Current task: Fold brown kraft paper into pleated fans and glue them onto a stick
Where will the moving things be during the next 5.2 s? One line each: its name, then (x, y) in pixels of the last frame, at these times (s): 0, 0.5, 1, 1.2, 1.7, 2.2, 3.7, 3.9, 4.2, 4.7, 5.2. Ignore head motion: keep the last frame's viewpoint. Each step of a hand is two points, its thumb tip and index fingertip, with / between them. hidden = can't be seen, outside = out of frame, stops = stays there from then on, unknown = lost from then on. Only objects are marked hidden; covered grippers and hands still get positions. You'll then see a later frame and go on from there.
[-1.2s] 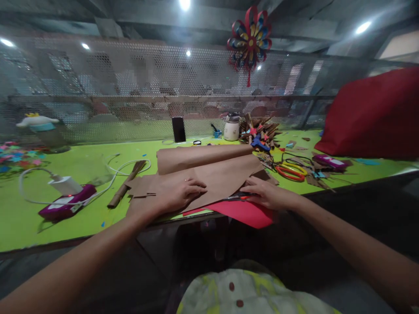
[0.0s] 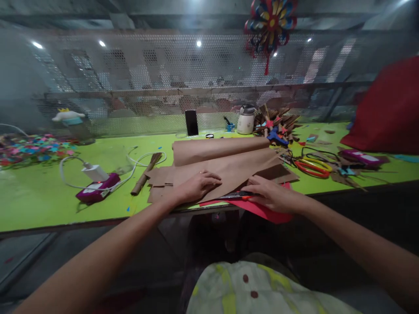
brown kraft paper strip: hidden (249, 169) (245, 167) (244, 175) (230, 181) (230, 181) (228, 164) (230, 156) (232, 147) (232, 154) (230, 156)
red and black utility knife: (242, 198) (218, 204) (204, 209) (191, 216) (265, 160) (264, 139) hidden hidden hidden hidden hidden
left hand: (217, 187)/(224, 186) (217, 188)/(224, 186) (213, 192)/(220, 187) (215, 192)/(222, 186) (216, 189)/(222, 181) (217, 192)/(220, 180) (195, 170)/(191, 169) (196, 149)/(192, 149) (214, 136)/(217, 143) (233, 150)/(242, 152) (226, 146)/(238, 148)
right hand: (249, 200)/(239, 196) (226, 205)/(219, 203) (214, 211)/(205, 207) (204, 216)/(195, 213) (275, 168)/(263, 159) (264, 140)/(263, 132) (271, 161)/(277, 162) (271, 158)/(275, 162) (254, 156)/(252, 159) (240, 159)/(237, 159) (244, 171)/(235, 173)

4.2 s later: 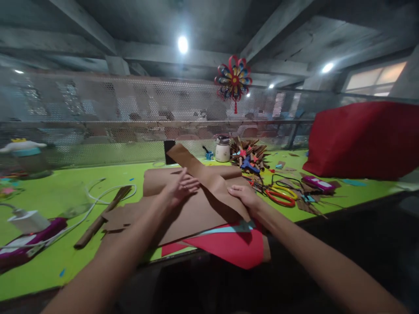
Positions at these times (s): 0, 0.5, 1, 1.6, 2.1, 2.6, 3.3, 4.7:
brown kraft paper strip: (208, 179) (209, 187) (207, 188) (204, 181) (204, 182) (204, 182) (205, 182) (208, 189)
left hand: (189, 170)/(193, 176) (209, 183)/(217, 184) (201, 179)/(214, 181) (204, 181)/(210, 181) (204, 181)/(208, 179) (202, 180)/(204, 176) (203, 179)/(205, 176) (207, 195)/(203, 197)
right hand: (227, 190)/(226, 192) (214, 194)/(212, 193) (217, 207)/(209, 209) (206, 188)/(208, 192) (211, 183)/(212, 188) (208, 189)/(213, 197) (207, 193)/(205, 195) (213, 204)/(215, 186)

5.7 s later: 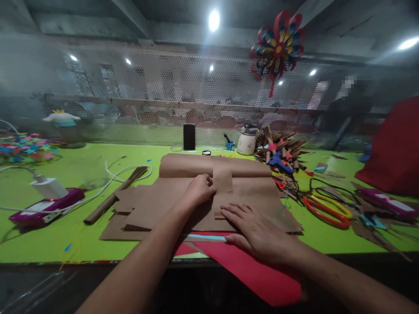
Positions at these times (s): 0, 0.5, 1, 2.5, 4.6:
brown kraft paper strip: (223, 185) (224, 185) (223, 188) (220, 188) (215, 190)
left hand: (215, 192)/(213, 186) (221, 213)/(222, 215) (220, 224)/(229, 220) (215, 198)/(207, 202) (206, 190)/(208, 190)
right hand: (228, 241)/(220, 212) (228, 240)/(221, 213) (237, 245)/(224, 214) (232, 209)/(229, 201) unknown

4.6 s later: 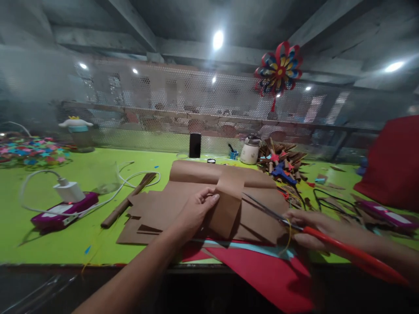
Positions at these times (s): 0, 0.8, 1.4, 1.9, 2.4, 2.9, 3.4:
brown kraft paper strip: (229, 196) (234, 200) (234, 200) (235, 201) (238, 193) (246, 178) (229, 219)
left hand: (221, 197)/(222, 197) (225, 201)/(230, 198) (226, 203)/(229, 201) (226, 203)/(228, 202) (226, 203)/(228, 204) stops

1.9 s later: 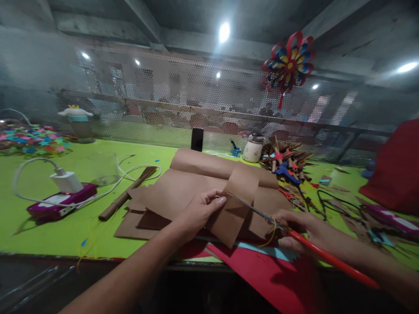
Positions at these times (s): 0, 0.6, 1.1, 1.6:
brown kraft paper strip: (238, 199) (242, 191) (250, 175) (231, 217)

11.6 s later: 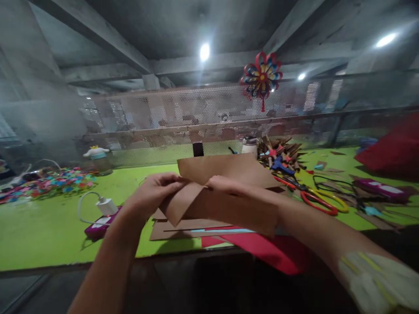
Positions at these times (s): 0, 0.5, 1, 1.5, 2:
brown kraft paper strip: (219, 205) (226, 182) (223, 181) (221, 179) (219, 181)
left hand: (188, 186)/(190, 183) (212, 177)/(207, 178) unknown
right hand: (211, 187)/(210, 185) (212, 213)/(210, 212) (243, 190)/(242, 185) (244, 179)/(246, 176) (234, 177)/(232, 175)

